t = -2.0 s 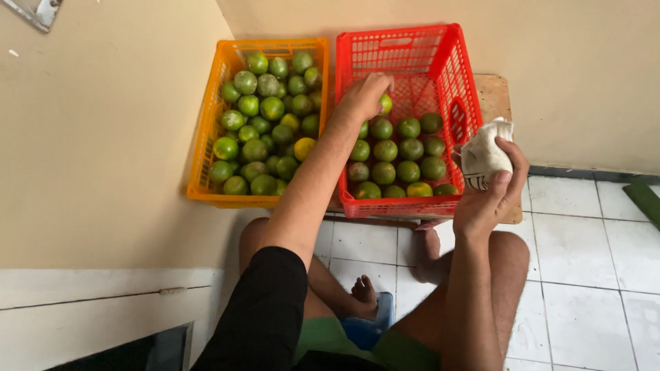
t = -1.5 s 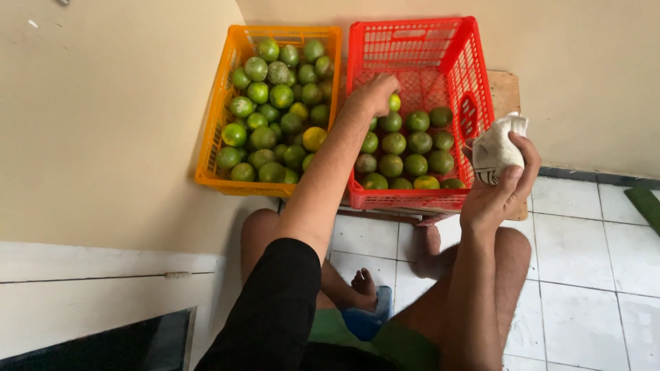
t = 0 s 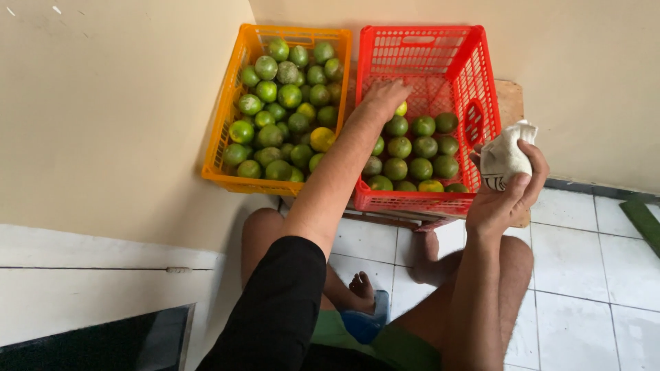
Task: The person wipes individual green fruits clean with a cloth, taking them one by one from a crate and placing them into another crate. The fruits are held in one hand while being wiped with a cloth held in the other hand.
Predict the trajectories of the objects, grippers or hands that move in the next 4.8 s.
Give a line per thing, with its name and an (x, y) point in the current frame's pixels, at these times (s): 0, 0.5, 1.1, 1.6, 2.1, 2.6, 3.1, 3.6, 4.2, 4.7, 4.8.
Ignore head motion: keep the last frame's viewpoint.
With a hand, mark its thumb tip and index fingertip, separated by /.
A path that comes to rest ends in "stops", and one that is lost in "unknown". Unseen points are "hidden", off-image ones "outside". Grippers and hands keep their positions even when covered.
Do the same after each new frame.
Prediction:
left hand: (391, 102)/(403, 92) (386, 106)/(401, 85) (384, 105)/(383, 96) (385, 90)/(382, 92) (381, 109)/(378, 100) (384, 110)/(388, 104) (408, 97)/(405, 100) (417, 94)/(409, 85) (414, 96)/(407, 105) (397, 104)/(401, 104) (396, 106)/(403, 103)

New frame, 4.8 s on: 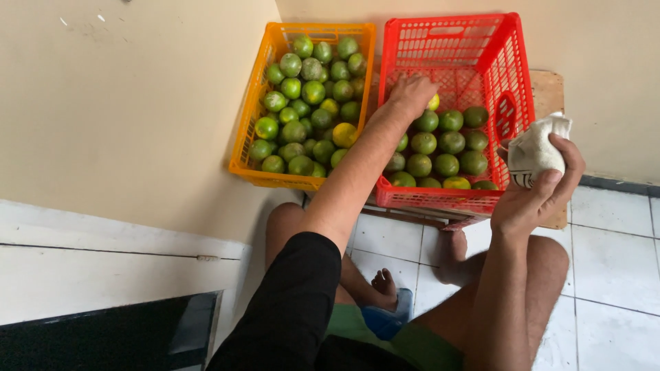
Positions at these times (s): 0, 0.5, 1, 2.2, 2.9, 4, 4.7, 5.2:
left hand: (421, 100)/(428, 96) (421, 102)/(430, 94) (420, 103)/(430, 93) (421, 104)/(434, 84) (440, 89)/(434, 73) (407, 103)/(438, 74) (377, 70)/(375, 54) (331, 121)/(325, 99)

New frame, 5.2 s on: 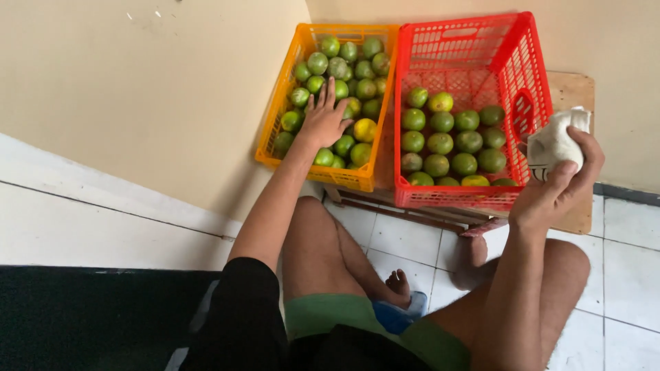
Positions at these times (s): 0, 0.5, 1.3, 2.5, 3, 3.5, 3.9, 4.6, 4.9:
white cloth with black print: (556, 142) (552, 144) (547, 143) stops
green citrus fruit: hidden (316, 81) (375, 148) (373, 161) (369, 163) (367, 162) (359, 159) (356, 154) (367, 157)
left hand: (351, 120)/(346, 100) (335, 93)/(316, 65) (372, 169)/(386, 115) (383, 181)/(390, 128) (378, 184)/(386, 130) (376, 182)/(384, 130) (371, 176)/(375, 129) (369, 177)/(375, 123) (376, 177)/(383, 129)
right hand: (573, 161)/(571, 131) (569, 163)/(567, 131) (566, 160)/(560, 129) (561, 159)/(555, 129) stops

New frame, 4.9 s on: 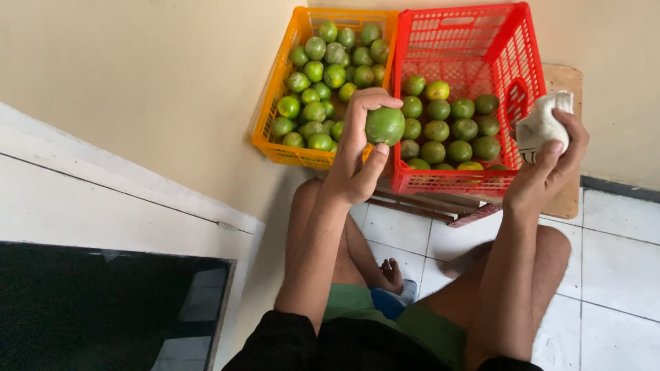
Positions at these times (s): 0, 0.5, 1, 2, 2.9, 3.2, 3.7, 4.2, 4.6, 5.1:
white cloth with black print: (542, 125) (510, 125) (464, 145) (465, 157) (471, 153) (474, 163) (486, 162) (473, 162) (489, 168) (461, 152)
green citrus fruit: (384, 126) (394, 142) (445, 167) (450, 174) (453, 170) (455, 177) (460, 175) (451, 168) (463, 172) (458, 172)
left hand: (390, 147)/(396, 103) (402, 164)/(388, 114) (448, 191)/(441, 144) (451, 189)/(451, 153) (450, 183)/(451, 151) (446, 184)/(456, 157) (453, 187)/(457, 155) (456, 186)/(461, 150) (466, 193)/(454, 150) (458, 187)/(465, 160)
right hand: (559, 141)/(556, 114) (497, 148)/(545, 110) (464, 159)/(460, 131) (462, 185)/(452, 154) (475, 173)/(456, 149) (457, 186)/(450, 160) (474, 179)/(465, 158) (469, 156)/(453, 144) (474, 201)/(472, 162) (488, 155)/(458, 142)

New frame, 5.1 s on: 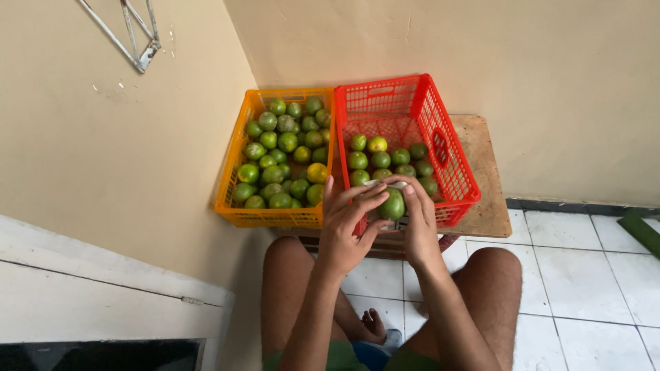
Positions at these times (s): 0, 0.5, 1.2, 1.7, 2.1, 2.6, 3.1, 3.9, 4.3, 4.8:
white cloth with black print: (390, 188) (390, 191) (400, 186) (399, 192) (380, 203) (390, 187) (394, 187) (383, 185) (384, 184) (388, 188)
green citrus fruit: (390, 204) (401, 212) (391, 207) (388, 210) (388, 208) (388, 205) (384, 206) (379, 207) stops
left hand: (392, 217)/(390, 194) (402, 225)/(401, 205) (392, 222)/(388, 196) (390, 223)/(386, 199) (378, 221)/(375, 206) (391, 218)/(383, 203) (389, 220)/(377, 195) (384, 221)/(370, 193) (378, 219)/(372, 190) (377, 220)/(377, 189)
right hand: (410, 187)/(386, 180) (416, 186)/(388, 179) (404, 200)/(389, 182) (394, 208)/(383, 187) (364, 229)/(359, 211) (411, 190)/(388, 179) (403, 200)/(392, 180) (401, 194)/(381, 181) (391, 195)/(383, 174) (379, 210)/(379, 185)

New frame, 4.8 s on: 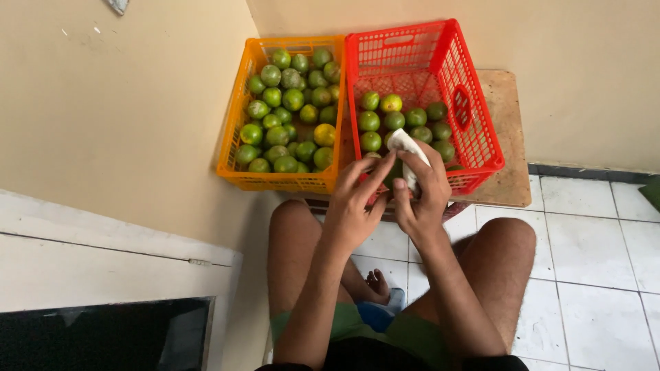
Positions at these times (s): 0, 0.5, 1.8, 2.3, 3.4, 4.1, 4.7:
white cloth with black print: (408, 155) (408, 153) (422, 178) (427, 147) (432, 166) (430, 147) (427, 151)
green citrus fruit: (395, 174) (393, 172) (401, 186) (408, 184) (401, 181) (408, 189) (412, 193)
left hand: (393, 188)/(396, 155) (393, 187)/(387, 155) (400, 198)/(396, 171) (409, 198)/(404, 166) (403, 194)/(397, 165) (412, 203)/(406, 174) (415, 208)/(409, 177)
right hand: (397, 179)/(398, 150) (406, 176)/(390, 152) (404, 212)/(400, 192) (444, 165)/(414, 149) (437, 194)/(412, 165) (438, 154)/(419, 151) (436, 155)/(420, 155)

